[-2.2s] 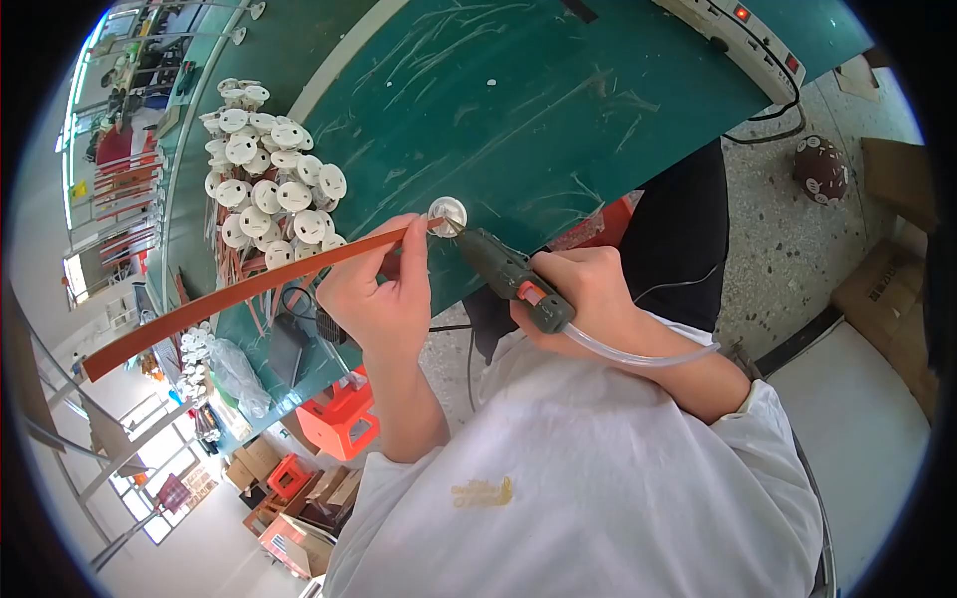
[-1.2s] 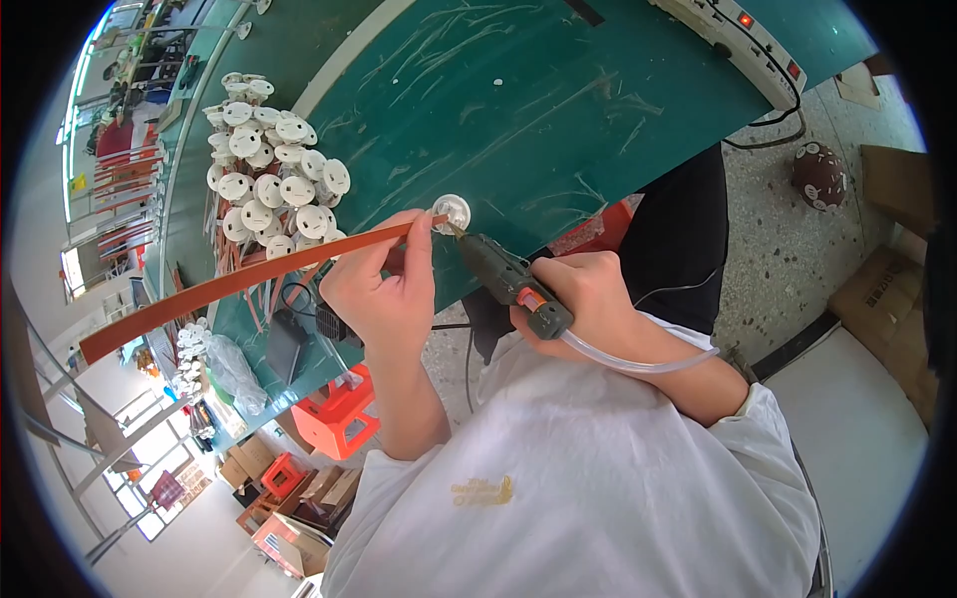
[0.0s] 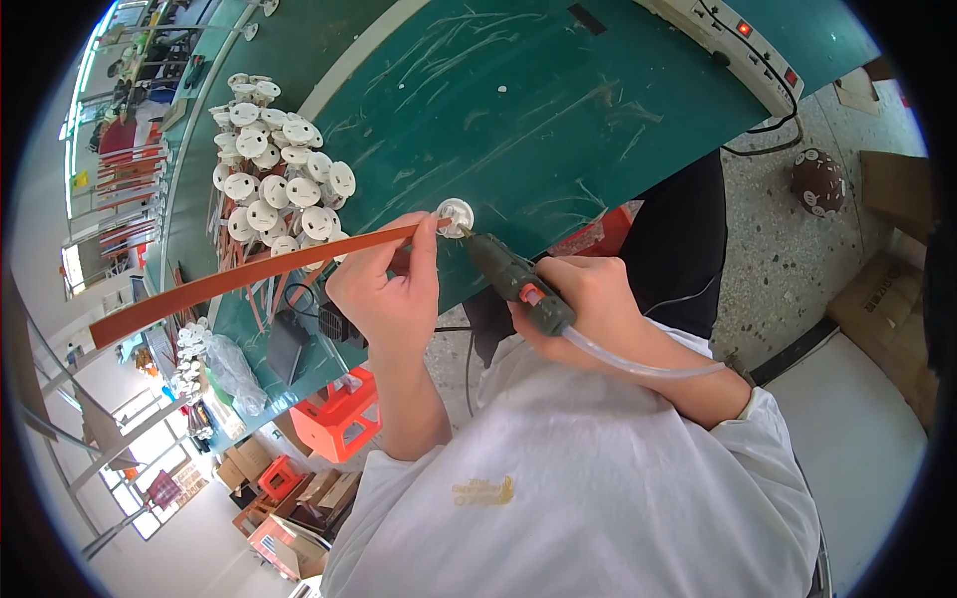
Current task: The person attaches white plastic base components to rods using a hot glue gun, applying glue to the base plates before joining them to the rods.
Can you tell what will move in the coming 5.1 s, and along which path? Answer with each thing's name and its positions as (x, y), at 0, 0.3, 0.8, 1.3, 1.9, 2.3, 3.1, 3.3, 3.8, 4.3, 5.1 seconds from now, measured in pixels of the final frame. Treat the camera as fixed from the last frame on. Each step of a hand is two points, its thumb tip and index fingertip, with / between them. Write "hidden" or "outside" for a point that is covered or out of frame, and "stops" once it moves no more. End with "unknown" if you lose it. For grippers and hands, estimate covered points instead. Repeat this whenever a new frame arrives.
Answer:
dark green hot glue gun: (517, 281) (560, 235) (603, 79) (668, 95) (655, 70) (660, 72) (662, 57) (657, 61) (655, 57) (649, 52) (589, 245)
orange and white rod with round base: (284, 263) (278, 255) (76, 127) (158, 73) (192, 49) stops
orange and white rod with round base: hidden hidden hidden hidden hidden hidden hidden (225, 188) (217, 192) (218, 244) (333, 280)
left hand: (432, 219)/(428, 214) (430, 218)/(425, 216) (150, 101)/(152, 113) (212, 63)/(214, 66) (231, 50)/(225, 57) (235, 125)/(233, 137) (233, 158)/(236, 155) (234, 171)/(235, 168) (204, 179)/(221, 166) (211, 232)/(210, 225) (417, 231)/(408, 212)
right hand: (533, 307)/(549, 297) (575, 276)/(592, 258) (618, 163)/(591, 102) (652, 157)/(638, 125) (651, 118)/(636, 97) (651, 107)/(630, 89) (646, 81)/(638, 59) (645, 82)/(631, 66) (640, 84)/(624, 67) (641, 83)/(625, 65) (582, 300)/(579, 273)

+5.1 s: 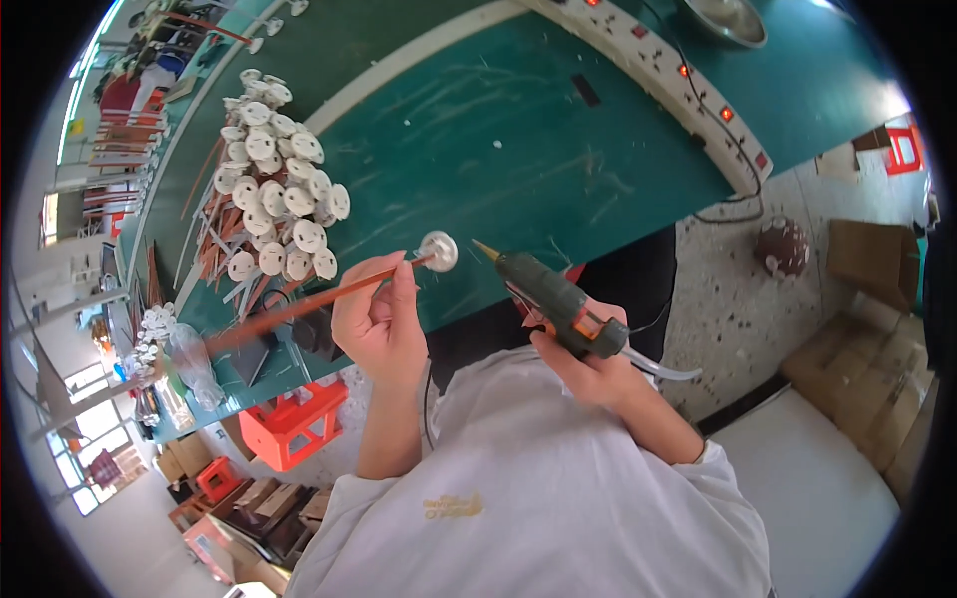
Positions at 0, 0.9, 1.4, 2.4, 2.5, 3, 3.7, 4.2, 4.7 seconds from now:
dark green hot glue gun: (553, 299) (495, 328) (496, 327) (492, 331) (493, 332) (499, 328) (495, 324) (513, 318) (516, 331)
orange and white rod with round base: (321, 299) (282, 307) (281, 310) (279, 311) (279, 311) (279, 311) (285, 321) (283, 291) (285, 289)
right hand: (541, 346)/(542, 322) (510, 354)/(517, 339) (511, 353)/(518, 338) (502, 355)/(516, 343) (503, 355)/(516, 343) (504, 348)/(521, 343) (501, 349)/(520, 341) (518, 350)/(536, 346) (519, 359)/(537, 351)

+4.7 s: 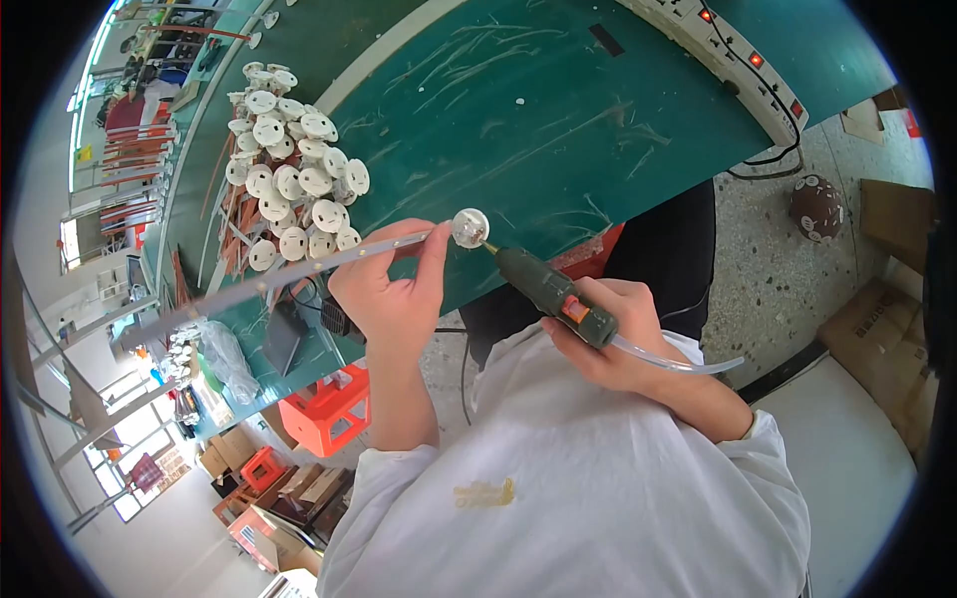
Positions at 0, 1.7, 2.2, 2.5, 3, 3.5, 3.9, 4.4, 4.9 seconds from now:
dark green hot glue gun: (553, 295) (540, 287) (540, 284) (539, 284) (536, 291) (540, 292) (524, 295) (676, 92) (667, 108)
orange and white rod with round base: (304, 269) (302, 288) (300, 286) (299, 284) (300, 281) (300, 282) (323, 302) (125, 229) (164, 75)
right hand: (559, 325)/(577, 315) (558, 312)/(567, 299) (552, 309)/(562, 299) (552, 309)/(562, 301) (549, 317)/(561, 306) (553, 318)/(566, 308) (555, 321)/(553, 299) (672, 133)/(650, 103) (657, 166)/(659, 116)

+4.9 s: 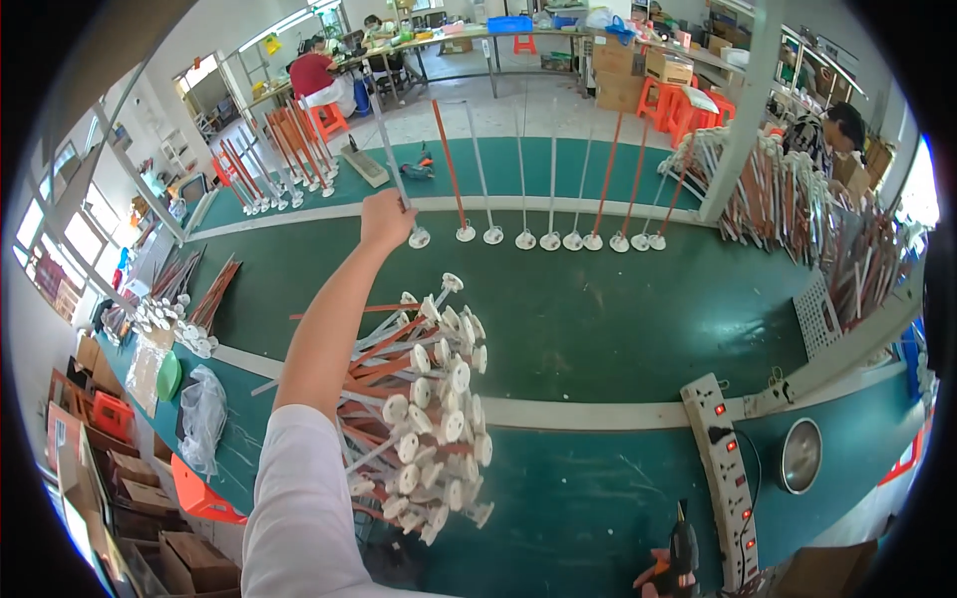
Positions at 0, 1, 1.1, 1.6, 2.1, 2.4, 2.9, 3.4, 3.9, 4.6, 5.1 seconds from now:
dark green hot glue gun: (682, 550) (679, 545) (674, 538) (669, 519) (671, 523) (666, 525) (667, 524) outside outside stops
orange and white rod with round base: (392, 157) (416, 177) stops
orange and white rod with round base: hidden hidden hidden hidden (333, 364) (332, 387) (280, 399) (405, 532) (385, 560) (396, 590) (388, 585)
left hand: (419, 212)/(407, 211) (414, 233)/(397, 229) (392, 253)/(378, 246) (360, 359)/(361, 340) (346, 400)/(339, 381) (373, 396)/(375, 376) (282, 391)/(297, 373) (485, 567)/(449, 552) (492, 568)/(493, 566) stops
right hand: (651, 578)/(675, 554) (652, 583)/(665, 557) (651, 569)/(670, 543) (650, 539)/(655, 525) (651, 542)/(658, 528) (645, 546)/(652, 534) (642, 549)/(654, 534) outside outside outside outside

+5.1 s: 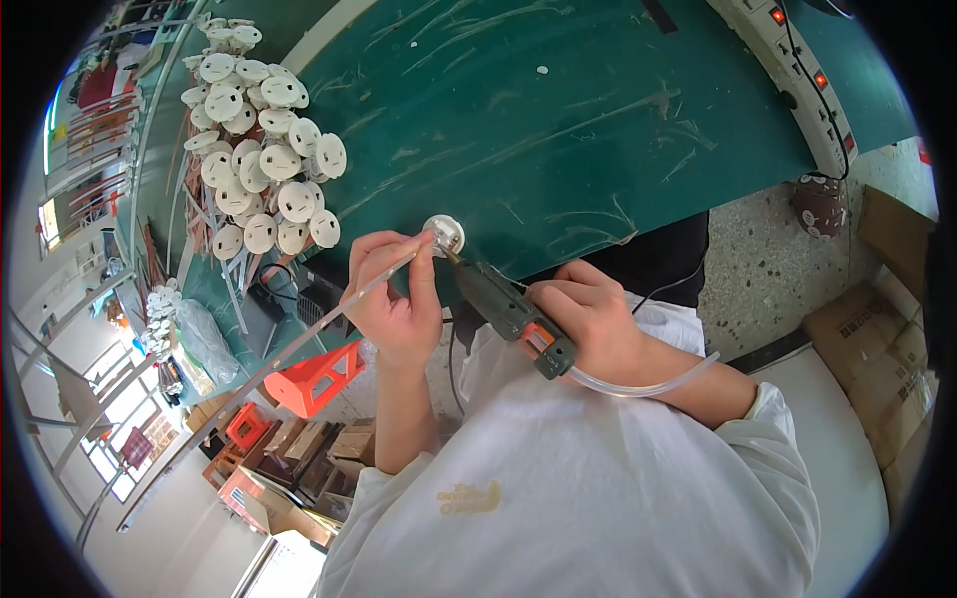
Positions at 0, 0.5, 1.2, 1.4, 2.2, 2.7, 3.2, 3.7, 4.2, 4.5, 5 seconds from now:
dark green hot glue gun: (513, 315) (511, 316) (513, 306) (514, 306) (504, 303) (509, 296) (534, 264) (522, 259) (512, 255) stops
orange and white rod with round base: (296, 344) (302, 361) (288, 345) (279, 348) (301, 344) (306, 311) (344, 245) (273, 240) (274, 264) stops
left hand: (430, 243)/(422, 238) (433, 242)/(423, 237) (431, 240)/(422, 235) (432, 240)/(423, 236) (433, 241)/(425, 238) (416, 258)/(434, 239) (419, 239)/(422, 223) (407, 200)/(398, 196) (412, 205)/(404, 201) stops
right hand: (533, 334)/(538, 307) (534, 331)/(541, 310) (535, 332)/(542, 311) (535, 333)/(543, 311) (530, 328)/(543, 314) (529, 320)/(548, 311) (541, 303)/(558, 286) (533, 288)/(560, 281) (524, 282)/(552, 279) stops

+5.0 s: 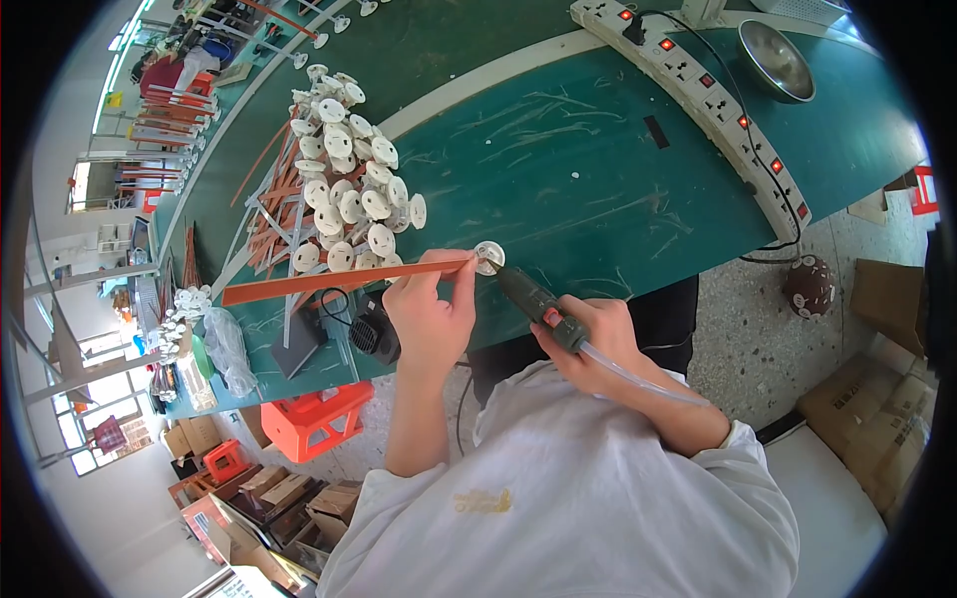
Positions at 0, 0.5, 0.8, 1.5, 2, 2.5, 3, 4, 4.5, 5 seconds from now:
dark green hot glue gun: (541, 309) (539, 311) (540, 311) (539, 308) (538, 305) (658, 228) (684, 193) (664, 229) (623, 187) (618, 195)
orange and white rod with round base: (357, 277) (359, 275) (360, 274) (375, 270) (406, 239) (304, 277) (174, 115) (241, 65) (154, 85) (154, 85)
right hand: (547, 328)/(568, 330) (545, 331)/(568, 331) (545, 332)/(568, 332) (545, 329)/(567, 329) (549, 326)/(573, 324) (646, 281)/(640, 246) (658, 240)/(660, 200) (659, 262)/(664, 250) (620, 230)/(632, 197) (613, 233)/(619, 208)

